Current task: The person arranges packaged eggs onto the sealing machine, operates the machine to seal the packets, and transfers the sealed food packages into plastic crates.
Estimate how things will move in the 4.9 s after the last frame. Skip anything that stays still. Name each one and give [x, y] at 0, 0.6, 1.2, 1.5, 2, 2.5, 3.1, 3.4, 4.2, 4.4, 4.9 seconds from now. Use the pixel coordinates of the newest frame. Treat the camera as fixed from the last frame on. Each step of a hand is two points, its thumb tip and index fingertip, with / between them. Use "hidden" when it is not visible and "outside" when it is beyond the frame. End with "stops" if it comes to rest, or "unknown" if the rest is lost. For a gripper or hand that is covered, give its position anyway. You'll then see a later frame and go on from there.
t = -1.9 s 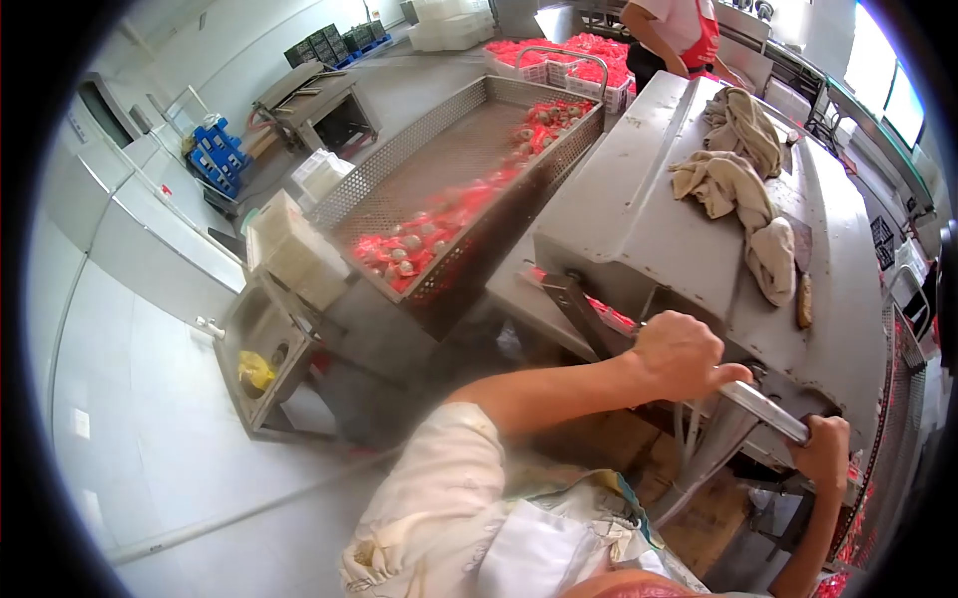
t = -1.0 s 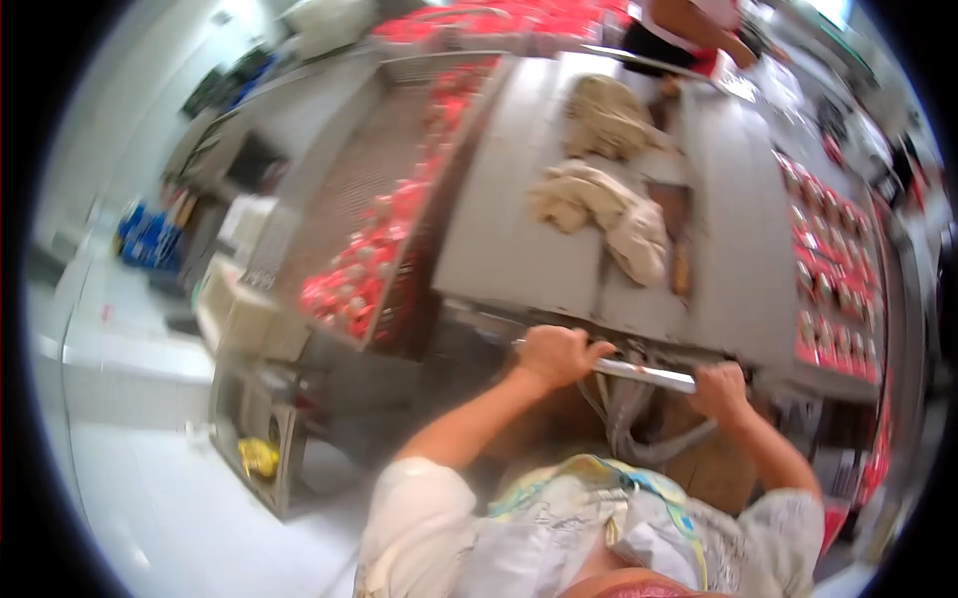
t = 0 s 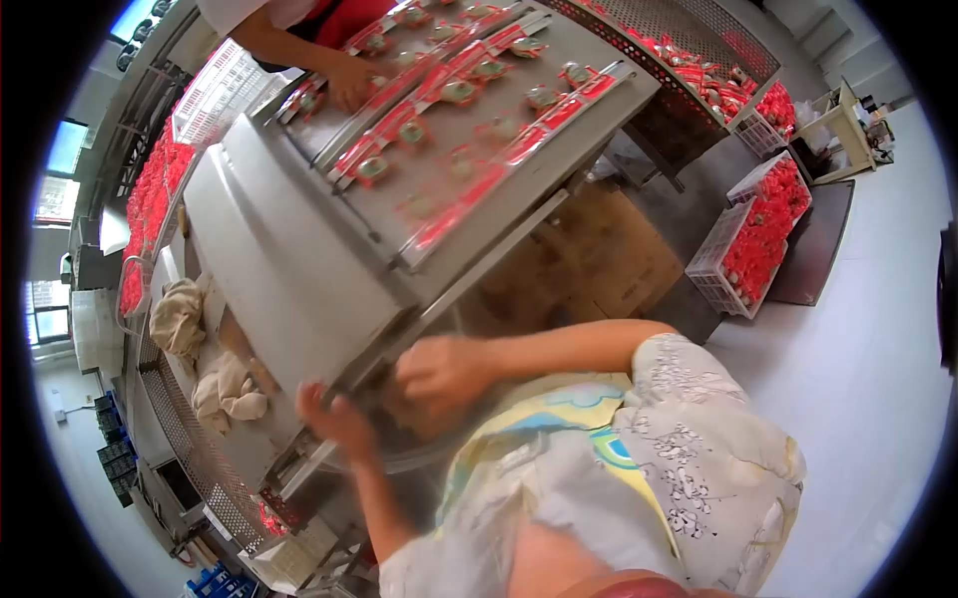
bunch of sealed red egg packets: [501, 152] [502, 134] [507, 126] [527, 103] [689, 67] [693, 70] hidden hidden hidden hidden hidden
bunch of sealed red egg packets: [449, 97] [449, 97] [449, 97] [449, 97] [449, 97] [449, 97] [449, 97] [449, 101] [446, 94] [451, 96] [675, 38]
left hand: [330, 394]/[303, 382] [478, 163]/[433, 156] [460, 120]/[439, 125] [518, 73]/[511, 80] [701, 55]/[692, 46] [709, 89]/[700, 70] [577, 44]/[554, 23] [419, 117]/[372, 130] [435, 81]/[439, 88] [442, 68]/[457, 63] [674, 36]/[670, 43]
right hand: [437, 413]/[422, 395] [557, 98]/[570, 58] [521, 75]/[516, 91] [548, 50]/[525, 72] [711, 57]/[717, 60] [708, 71]/[719, 63] [650, 35]/[651, 21] [531, 53]/[521, 28] [478, 62]/[472, 60] [471, 61]/[459, 82] [706, 37]/[701, 37]

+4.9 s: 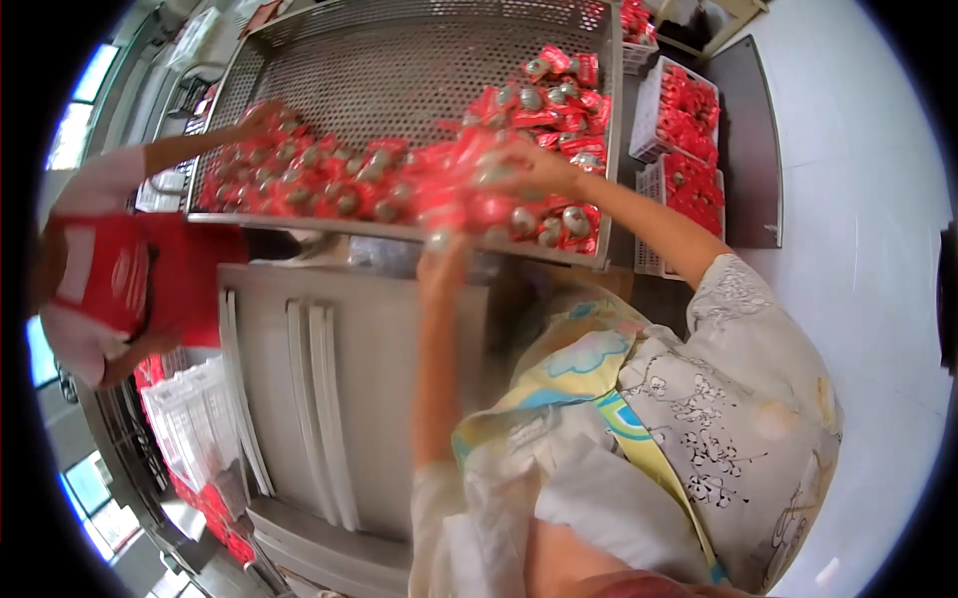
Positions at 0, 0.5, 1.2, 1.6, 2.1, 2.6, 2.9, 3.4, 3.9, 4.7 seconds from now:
bunch of sealed red egg packets: [461, 187] [501, 141] hidden hidden hidden hidden hidden hidden hidden hidden
left hand: [456, 237]/[459, 231] [587, 188]/[570, 158] [594, 208]/[601, 184] [619, 289]/[615, 264] [689, 458]/[705, 450] [720, 483]/[735, 471] [735, 474]/[737, 460] [693, 524]/[695, 521] [654, 512]/[664, 510] [651, 512]/[656, 513]
right hand: [495, 190]/[490, 173] [557, 117]/[564, 91] [616, 295]/[622, 273] [617, 406]/[627, 393] [680, 514]/[692, 512] [662, 549]/[665, 546] [643, 545]/[648, 543] [644, 539]/[646, 538] [650, 527]/[654, 531] [669, 520]/[676, 529]

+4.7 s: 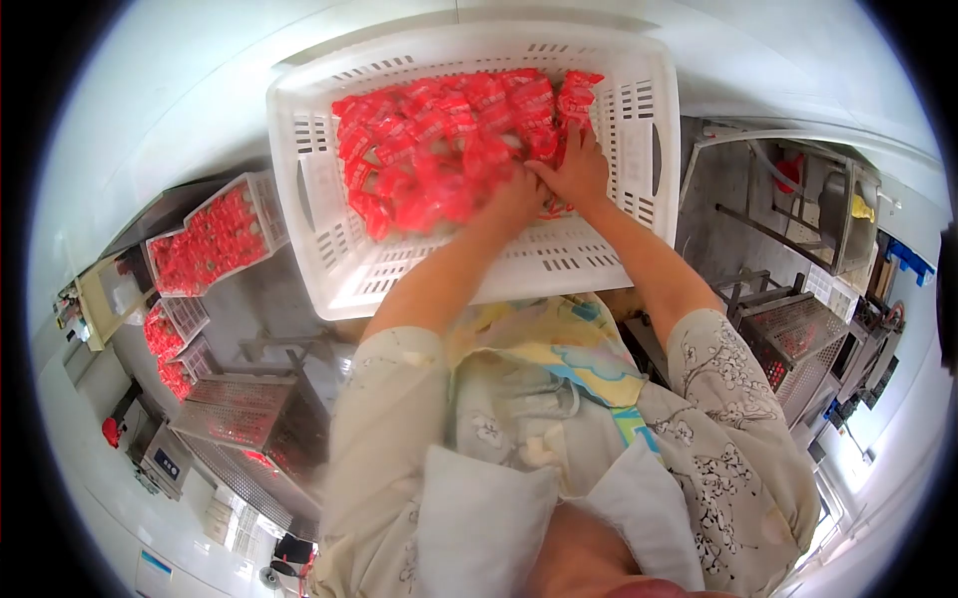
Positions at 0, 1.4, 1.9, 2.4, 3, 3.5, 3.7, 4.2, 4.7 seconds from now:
bunch of red egg packets: [501, 172] [403, 164] [287, 434] [421, 544] [423, 536] [430, 548] [425, 537] stops
bunch of red egg packets: [569, 149] [518, 156] [284, 418] [363, 551] [392, 555] [390, 546] stops
red and clear egg packet: hidden hidden hidden hidden hidden [435, 572] [443, 560] [476, 564] [486, 558]
left hand: [530, 198]/[537, 180] [366, 183]/[383, 161] [287, 496]/[277, 472] [416, 575]/[419, 567] [409, 562]/[428, 559] [426, 562]/[453, 575] [436, 552]/[456, 558] [476, 560]/[485, 559] [497, 543]/[495, 538]
right hand: [539, 158]/[573, 122] [476, 158]/[484, 133] [259, 458]/[248, 452] [364, 570]/[360, 572] [398, 569]/[395, 582] [372, 561]/[359, 554] [373, 548]/[357, 550] [395, 571]/[390, 582] [481, 564]/[478, 559]

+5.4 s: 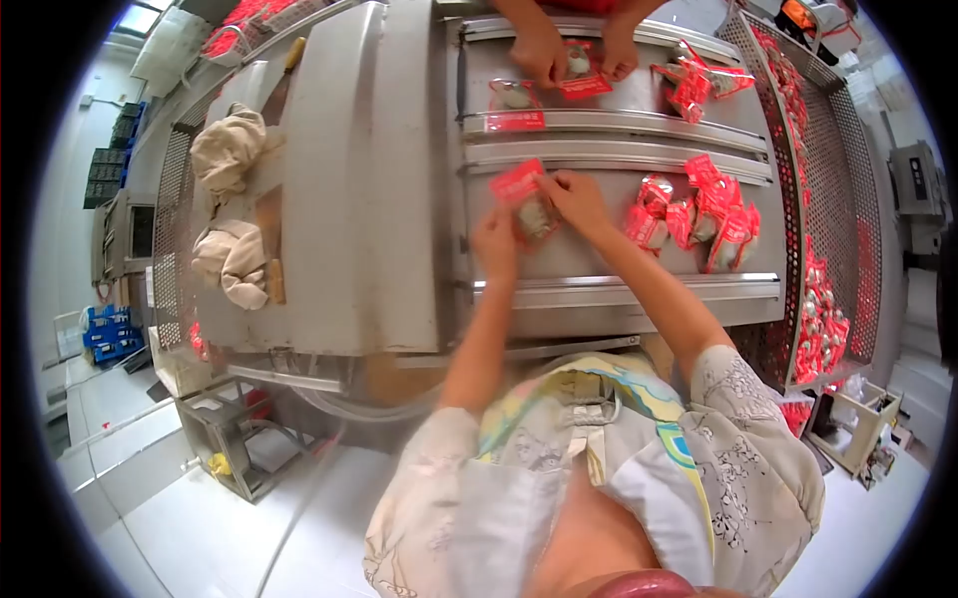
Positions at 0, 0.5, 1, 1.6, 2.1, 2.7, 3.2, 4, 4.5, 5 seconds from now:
red and clear egg packet: [527, 203] [526, 194] [525, 183] stops
red and clear egg packet: hidden hidden [652, 192] [658, 194] [652, 199] [641, 153] [602, 189] [597, 199] [593, 188] [581, 178]
left hand: [504, 204]/[514, 213] [493, 186]/[502, 195] [500, 181]/[494, 189] [640, 210]/[642, 187] [648, 225]/[638, 187] [632, 180]/[618, 155] [586, 178]/[585, 174] [568, 185]/[574, 192] [574, 178]/[567, 176] [599, 208]/[599, 185]
right hand: [539, 179]/[548, 194] [542, 168]/[548, 180] [541, 149]/[549, 144] [676, 193]/[659, 170] [654, 173]/[647, 166] [657, 148]/[651, 148] [617, 168]/[615, 170] [607, 173]/[612, 183] [611, 168]/[611, 176] [595, 151]/[601, 145]

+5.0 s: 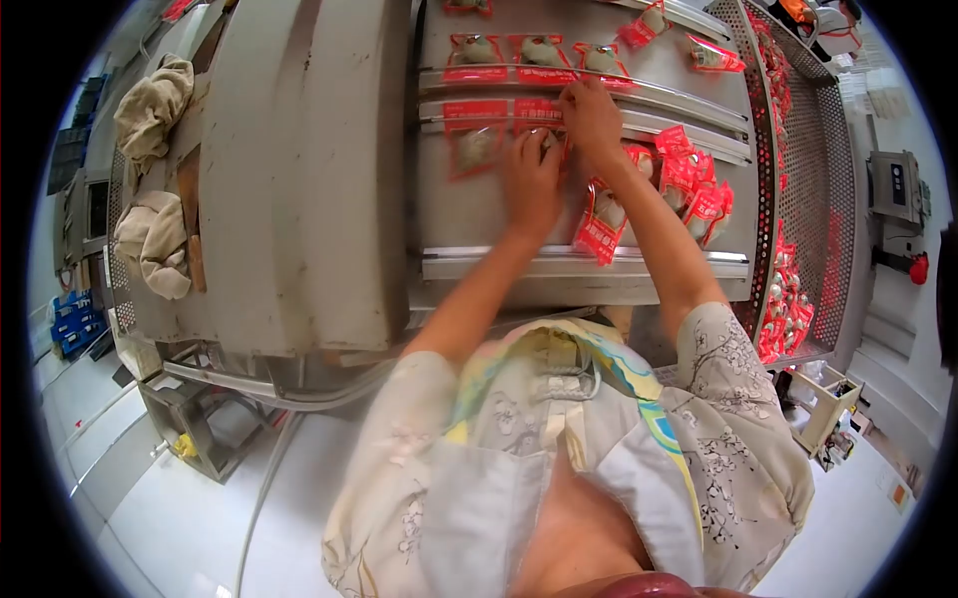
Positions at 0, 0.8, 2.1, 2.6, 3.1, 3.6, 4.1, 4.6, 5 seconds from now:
red and clear egg packet: [603, 221] [619, 224] [488, 217] [485, 227] [475, 230] stops
red and clear egg packet: [636, 163] [636, 163] [636, 163] [636, 163] [624, 173] [585, 242] [594, 243] [570, 223] [558, 218]
left hand: [557, 169]/[559, 142] [604, 220]/[599, 228] [458, 239]/[451, 221] [450, 242]/[442, 231] [465, 273]/[469, 266] [513, 271]/[510, 259] [572, 251]/[560, 249] [541, 246]/[529, 218] [522, 239]/[523, 208]
right hand: [558, 104]/[566, 97] [626, 230]/[622, 247] [510, 243]/[520, 234] [532, 227]/[541, 216] [620, 169]/[618, 155] [592, 267]/[576, 257] [593, 251]/[582, 262] [590, 230]/[592, 233] [575, 233]/[581, 227]

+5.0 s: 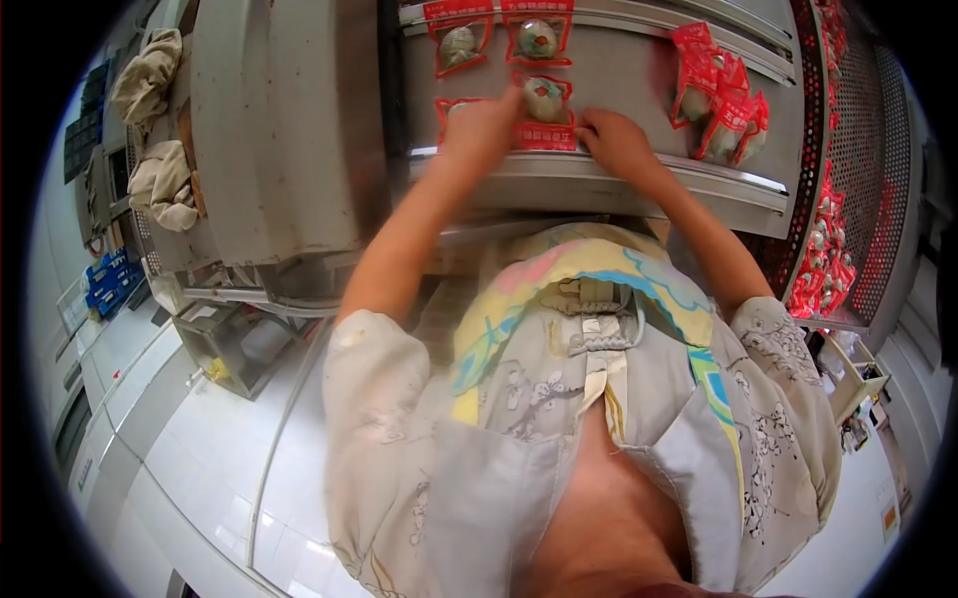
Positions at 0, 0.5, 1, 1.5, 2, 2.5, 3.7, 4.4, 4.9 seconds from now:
red and clear egg packet: hidden hidden [706, 109] [660, 114] [643, 120] [620, 120] [633, 123] stops
red and clear egg packet: hidden hidden hidden [752, 132] [752, 132] [752, 132] [746, 158] [732, 144] [709, 132]
left hand: [514, 135]/[514, 103] [514, 129]/[499, 105] [534, 172]/[539, 163] [643, 105]/[645, 114] [640, 127]/[630, 124] [590, 135]/[581, 104] [692, 127]/[697, 148] [694, 154]/[677, 151] [655, 147]/[654, 114]
right hand: [577, 131]/[586, 126] [574, 146]/[582, 139] [689, 72]/[710, 64] [675, 139]/[683, 142] [665, 129]/[663, 136] [643, 143]/[654, 142] [722, 178]/[729, 178] [723, 152]/[723, 164] [702, 152]/[711, 151]

